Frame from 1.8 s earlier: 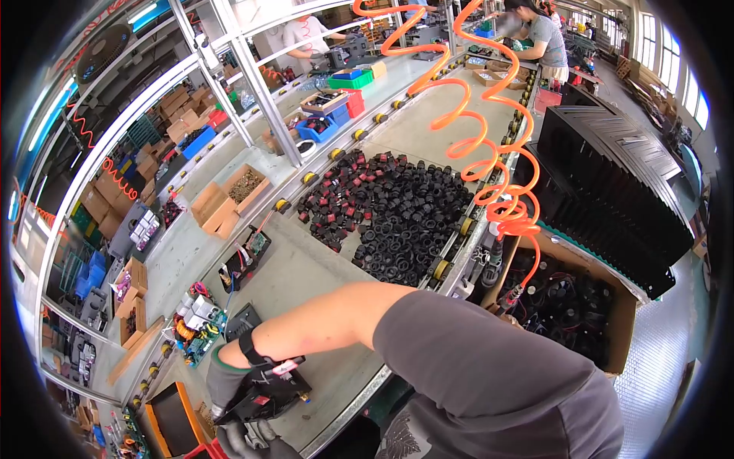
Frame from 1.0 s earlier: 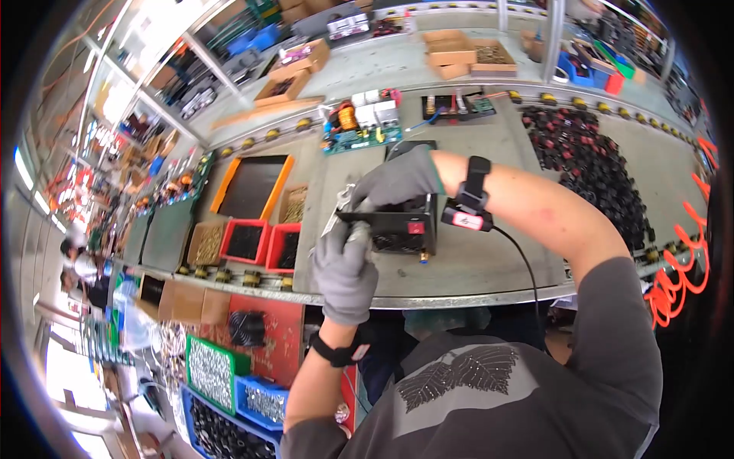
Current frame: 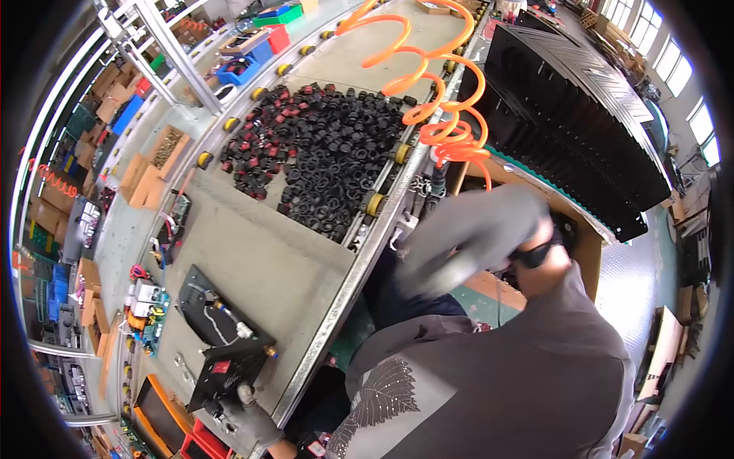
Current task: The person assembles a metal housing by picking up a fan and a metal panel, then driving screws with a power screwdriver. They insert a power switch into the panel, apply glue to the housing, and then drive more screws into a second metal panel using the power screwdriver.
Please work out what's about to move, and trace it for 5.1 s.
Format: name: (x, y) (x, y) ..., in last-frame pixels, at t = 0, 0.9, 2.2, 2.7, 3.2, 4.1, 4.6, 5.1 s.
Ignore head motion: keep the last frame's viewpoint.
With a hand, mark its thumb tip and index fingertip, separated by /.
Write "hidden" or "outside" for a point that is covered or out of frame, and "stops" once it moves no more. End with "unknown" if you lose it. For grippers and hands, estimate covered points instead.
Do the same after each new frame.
black housing panel with fan and red switch: (226, 344) (234, 341) (272, 354) (267, 351) (262, 348) (223, 343) (235, 320) (235, 320)
white glue bottle with red label: hidden (514, 147) (175, 367) (165, 365) (164, 319) hidden hidden (423, 164)
left hand: (242, 385)/(221, 380) (255, 384)/(226, 387) (287, 410)/(260, 405) unknown
right hand: (441, 297)/(412, 285) (516, 156)/(515, 155) (193, 363)/(179, 365) (187, 363)/(172, 358) (166, 323)/(169, 303) (438, 151)/(439, 144) (517, 256)/(513, 248) (295, 350)/(271, 329)

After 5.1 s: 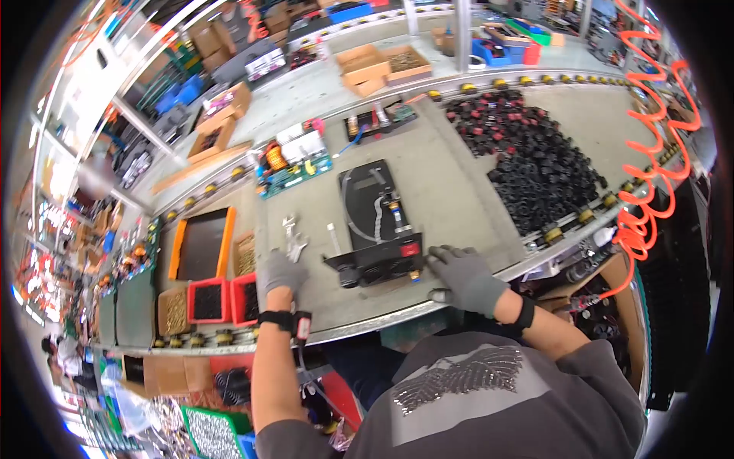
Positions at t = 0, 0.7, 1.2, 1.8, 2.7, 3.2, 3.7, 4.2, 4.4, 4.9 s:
black housing panel with fan and red switch: (376, 229) (376, 229) (574, 162) (673, 144) hidden hidden hidden hidden hidden hidden
pair of silver wrenches: (291, 247) (272, 270) (425, 218) (461, 231) (379, 206) (377, 196) (379, 206) (348, 248) (336, 287) (274, 313)
grey work pallet: (378, 212) (422, 201) (545, 154) (654, 140) hidden hidden hidden hidden hidden hidden
green work pallet: (135, 308) hidden hidden hidden hidden hidden (174, 291) (263, 268) (333, 244) (376, 231)
left hand: (294, 267)/(283, 261) (285, 279)/(280, 283) (444, 230)/(437, 234) (473, 270)/(472, 246) (228, 220)/(231, 221) (285, 193)/(288, 199) (212, 278)/(208, 281) (334, 260)/(350, 259) (347, 278)/(341, 269) (274, 306)/(277, 305)
right hand: (435, 289)/(431, 258) (470, 277)/(466, 247) (543, 260)/(550, 255) (465, 234)/(444, 245) (367, 204)/(370, 202) (359, 196)/(367, 201) (367, 200)/(367, 199) (349, 262)/(344, 251) (380, 302)/(365, 263) (474, 261)/(466, 231)

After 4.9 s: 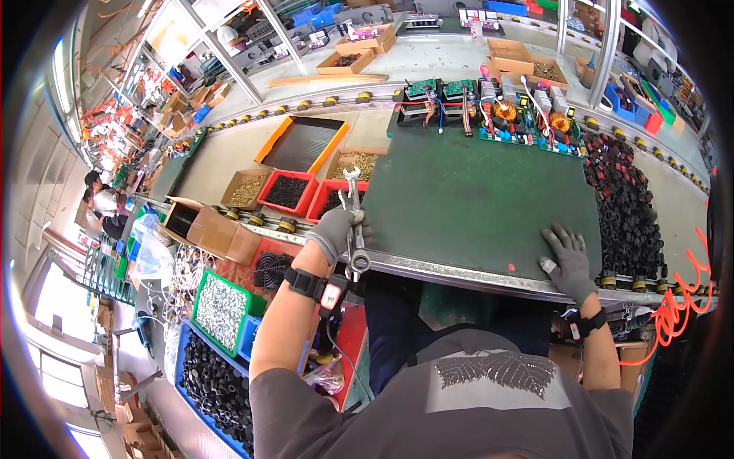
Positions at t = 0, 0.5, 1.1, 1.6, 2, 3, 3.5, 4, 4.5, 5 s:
pair of silver wrenches: (354, 220) (303, 152) (300, 175) (310, 191) stops
left hand: (361, 212)/(364, 212) (310, 163)/(307, 168) (306, 181)/(301, 184) (301, 182)/(298, 184) (286, 182)/(280, 188) unknown

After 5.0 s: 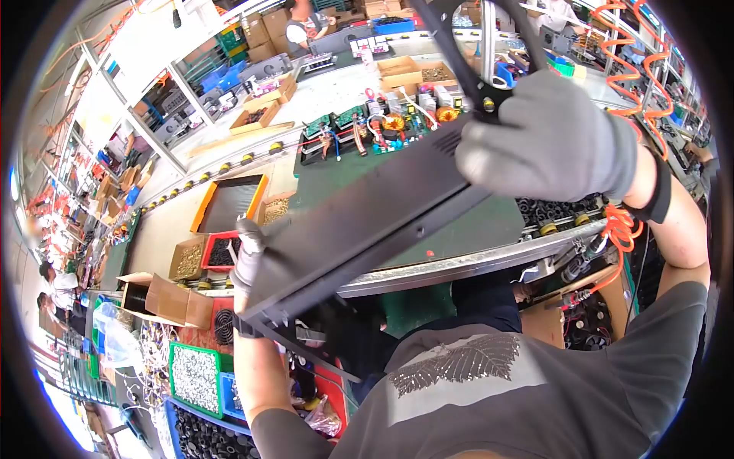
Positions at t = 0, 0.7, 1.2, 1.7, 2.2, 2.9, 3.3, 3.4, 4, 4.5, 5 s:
black bent metal panel with round hole: (361, 247) (358, 244) (373, 203) (379, 203) (375, 243) (379, 231) stops
black bent metal panel with round hole: (384, 207) (493, 199) (494, 181) (483, 188) (450, 215) (433, 219) stops
red pneumatic screwdriver: (563, 302) (563, 302) (563, 302) (563, 302) (563, 302) (563, 302) (563, 302) (563, 302) (563, 302) (574, 297) (585, 215)
left hand: (256, 220)/(301, 221) (340, 231)/(338, 232) (365, 140)/(365, 150) (369, 137)/(371, 143) (359, 240)/(351, 240) (436, 276)/(423, 247) (435, 276)/(422, 247) (435, 277)/(421, 248) (440, 281)/(432, 261) (443, 262)/(434, 246) (517, 277)/(517, 223)
right hand: (499, 161)/(487, 146) (513, 174)/(510, 175) (510, 128)/(504, 135) (498, 130)/(493, 136) (482, 204)/(468, 206) (402, 149)/(401, 144) (398, 142)/(396, 137) (398, 144)/(396, 138) (582, 300)/(585, 305) (567, 306)/(573, 293) (599, 246)/(584, 187)

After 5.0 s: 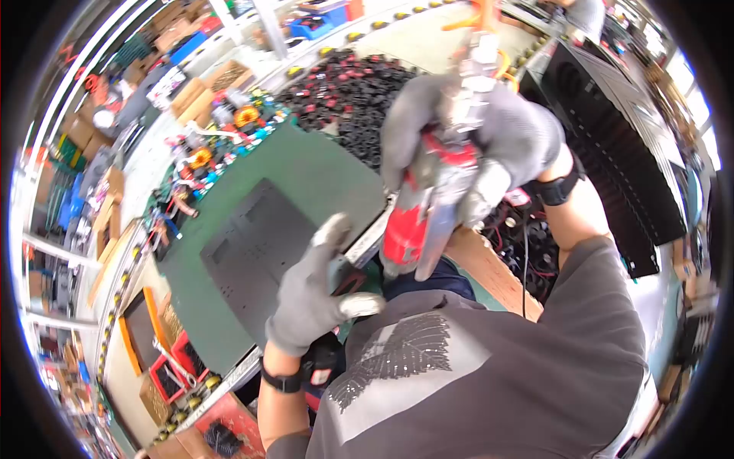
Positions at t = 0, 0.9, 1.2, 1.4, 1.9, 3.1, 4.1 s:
red pneumatic screwdriver: (427, 201) (288, 162) (314, 139) (329, 151) (342, 160) (314, 210) (341, 199)
handful of black rubber feet: hidden hidden hidden hidden outside (193, 330) (244, 278)
left hand: (384, 299)/(351, 229) outside outside outside outside (207, 325)/(194, 317) (230, 279)/(213, 266)
right hand: (470, 246)/(401, 164) (285, 195)/(254, 172) (303, 172)/(283, 143) (314, 186)/(302, 156) (328, 193)/(314, 159) (298, 247)/(276, 223) (317, 233)/(299, 206)

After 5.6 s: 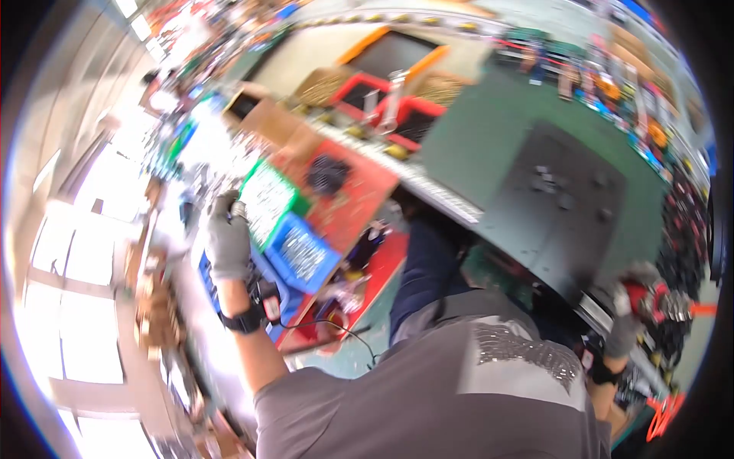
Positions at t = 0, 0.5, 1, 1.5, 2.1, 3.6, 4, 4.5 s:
red pneumatic screwdriver: (645, 301) (648, 296) (647, 303) (645, 291) (649, 296) (683, 266) (686, 297) (686, 334)
handful of silver screws: hidden hidden (262, 211) (237, 212) (235, 169) (583, 264) hidden hidden
left hand: (237, 205)/(235, 196) (241, 238)/(237, 227) (270, 208)/(260, 209) (235, 204)/(239, 201) (228, 162)/(236, 159) (592, 244)/(596, 263) (579, 245)/(580, 252) (586, 252)/(588, 256)
right hand: (616, 294)/(640, 268) (620, 286)/(638, 265) (618, 289)/(639, 270) (619, 281)/(638, 259) (631, 302)/(642, 265) unknown

